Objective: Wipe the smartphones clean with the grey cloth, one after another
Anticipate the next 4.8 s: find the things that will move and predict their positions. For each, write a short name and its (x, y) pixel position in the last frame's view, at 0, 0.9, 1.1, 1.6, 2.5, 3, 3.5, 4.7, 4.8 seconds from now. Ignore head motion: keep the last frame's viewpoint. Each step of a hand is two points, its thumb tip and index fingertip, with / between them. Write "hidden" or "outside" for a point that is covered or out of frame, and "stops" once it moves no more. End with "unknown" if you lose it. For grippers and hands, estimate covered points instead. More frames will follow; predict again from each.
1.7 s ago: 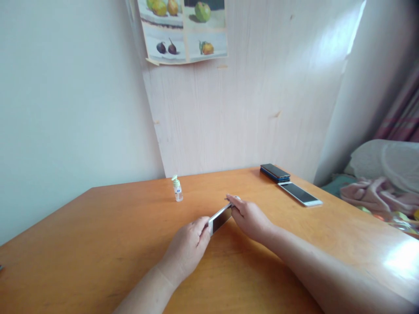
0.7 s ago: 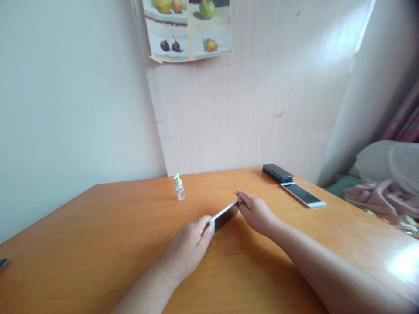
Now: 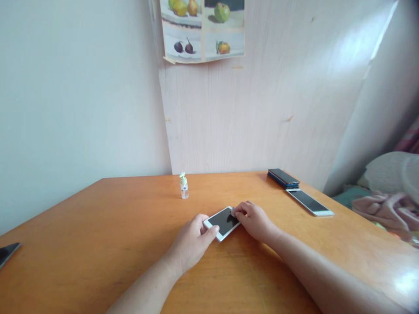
white smartphone: (223, 222) (221, 227) (224, 228) (224, 229) (212, 213) (220, 211) (215, 202) (284, 169) (295, 176)
grey cloth: (235, 212) (220, 219) (232, 208) (233, 207) (241, 212) (246, 215) stops
left hand: (216, 229)/(213, 228) (225, 250)/(211, 239) (227, 253)/(210, 238) (227, 252)/(211, 238) (213, 221)/(201, 233) (216, 223)/(213, 227) (213, 219)/(214, 219) (219, 232)/(218, 225) (220, 232)/(218, 228)
right hand: (238, 213)/(236, 216) (226, 234)/(215, 230) (230, 224)/(223, 216) (230, 223)/(223, 215) (232, 213)/(233, 224) (227, 219)/(222, 227) (226, 214)/(226, 215) (283, 183)/(291, 179) (294, 188)/(305, 184)

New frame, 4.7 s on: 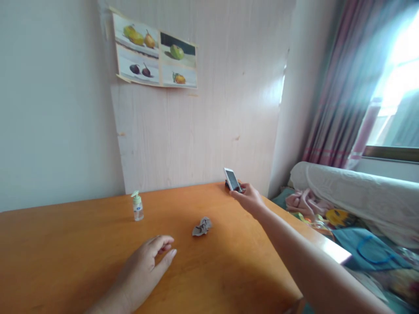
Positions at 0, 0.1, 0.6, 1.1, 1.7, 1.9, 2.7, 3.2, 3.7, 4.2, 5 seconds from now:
white smartphone: (233, 181) (242, 185) (253, 199) (252, 201) (252, 202) stops
grey smartphone with black front: outside outside outside outside outside outside outside outside outside outside (113, 243)
left hand: (174, 251)/(174, 244) (175, 251)/(174, 248) (173, 250)/(172, 251) (171, 251)/(171, 251) (172, 249)/(170, 250) (172, 250)/(170, 250) (161, 240)/(161, 244) (132, 234)/(135, 236) outside unknown
right hand: (231, 193)/(238, 189) (241, 196)/(249, 191) (255, 207)/(262, 202) (253, 207)/(260, 203) (251, 206)/(260, 201) (256, 196)/(262, 195) (208, 228)/(210, 234) (206, 235)/(212, 240) (184, 250)/(188, 251) (107, 305)/(114, 306) (158, 256)/(159, 262)

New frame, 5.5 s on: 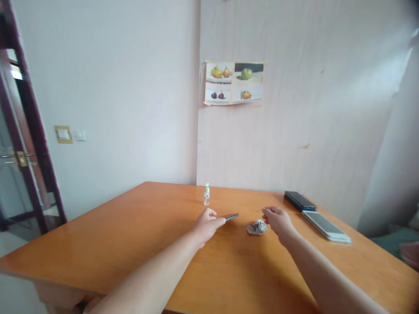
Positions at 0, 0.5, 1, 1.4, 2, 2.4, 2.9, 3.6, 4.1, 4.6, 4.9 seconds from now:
grey cloth: (257, 227) (255, 229) (256, 222) (250, 226) (245, 221) (244, 219) (242, 218) (231, 227) (230, 228) (232, 229) (247, 223)
grey smartphone with black front: (227, 218) (230, 225) (233, 227) stops
left hand: (225, 221)/(217, 217) (227, 238)/(223, 221) (232, 245)/(223, 219) (230, 242)/(226, 221) (232, 243)/(226, 221) (231, 244)/(226, 221) (232, 242)/(225, 215) (234, 241)/(226, 219) (230, 241)/(228, 226) stops
right hand: (264, 210)/(262, 213) (255, 223)/(259, 225) (255, 220)/(254, 222) (253, 224)/(249, 225) (243, 233)/(239, 225) (241, 230)/(239, 223) (238, 229)/(237, 220) (233, 245)/(227, 230) (236, 248)/(228, 234) (235, 244)/(227, 235) (245, 231)/(243, 231)

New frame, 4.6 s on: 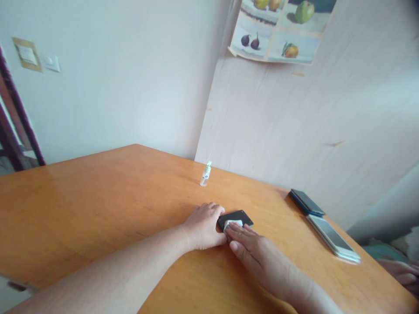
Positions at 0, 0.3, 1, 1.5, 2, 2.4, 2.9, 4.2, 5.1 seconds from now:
grey cloth: (232, 225) (249, 219) (228, 219) (226, 216) (225, 215) (240, 212) (247, 215) (232, 223) (227, 218)
left hand: (226, 235)/(224, 218) (223, 236)/(224, 219) (227, 236)/(224, 214) (225, 235)/(224, 208) (225, 235)/(223, 198) (226, 236)/(222, 199) (225, 235)/(223, 202) (216, 225)/(223, 207) (213, 220)/(221, 205)
right hand: (234, 245)/(223, 229) (246, 228)/(241, 224) (227, 240)/(220, 222) (225, 237)/(221, 217) (223, 236)/(218, 217) (233, 227)/(234, 212) (239, 230)/(239, 216) (233, 242)/(223, 228) (227, 238)/(219, 222)

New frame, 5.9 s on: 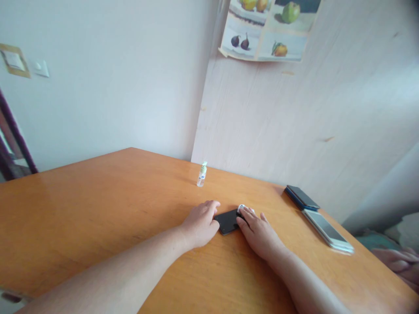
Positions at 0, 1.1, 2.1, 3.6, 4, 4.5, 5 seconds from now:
grey cloth: (244, 209) (255, 213) (250, 215) (246, 209) (232, 214) stops
grey smartphone with black front: (229, 221) (232, 216) (233, 217) (233, 218) (237, 214) stops
left hand: (212, 222)/(220, 209) (226, 219)/(224, 221) (227, 222)/(216, 228) (228, 224)/(218, 231) (227, 224)/(225, 228) stops
right hand: (238, 220)/(236, 210) (256, 209)/(254, 209) (251, 207)/(244, 206) (247, 210)/(240, 204) (231, 224)/(222, 211) (234, 221)/(225, 209) (234, 220)/(225, 208)

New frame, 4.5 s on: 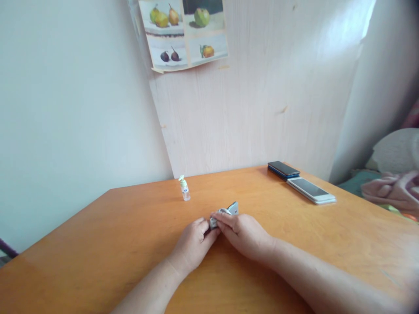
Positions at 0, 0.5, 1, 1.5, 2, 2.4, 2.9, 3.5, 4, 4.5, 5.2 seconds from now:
grey cloth: (218, 217) (219, 216) (218, 218) (218, 218) (218, 218) (240, 201) (234, 214) (233, 214) (232, 214) (228, 209) hidden
grey smartphone with black front: (225, 215) (225, 215) (225, 215) (225, 215) (225, 215) (221, 219) (218, 223) (219, 222) (219, 224) (219, 226) (222, 223)
left hand: (218, 229)/(218, 234) (218, 229)/(218, 234) (218, 229)/(218, 233) (218, 229)/(218, 233) (218, 229)/(217, 234) (215, 226)/(215, 226) (213, 227)/(213, 221) (222, 239)/(215, 228) (218, 242)/(211, 220) (218, 241)/(211, 217) (222, 243)/(210, 214)
right hand: (221, 224)/(211, 215) (221, 223)/(211, 215) (221, 225)/(211, 215) (221, 225)/(210, 216) (221, 224)/(211, 216) (241, 200)/(238, 207) (235, 211)/(232, 212) (235, 211)/(231, 212) (236, 214)/(230, 214) (229, 221)/(226, 211) (212, 251)/(203, 234)

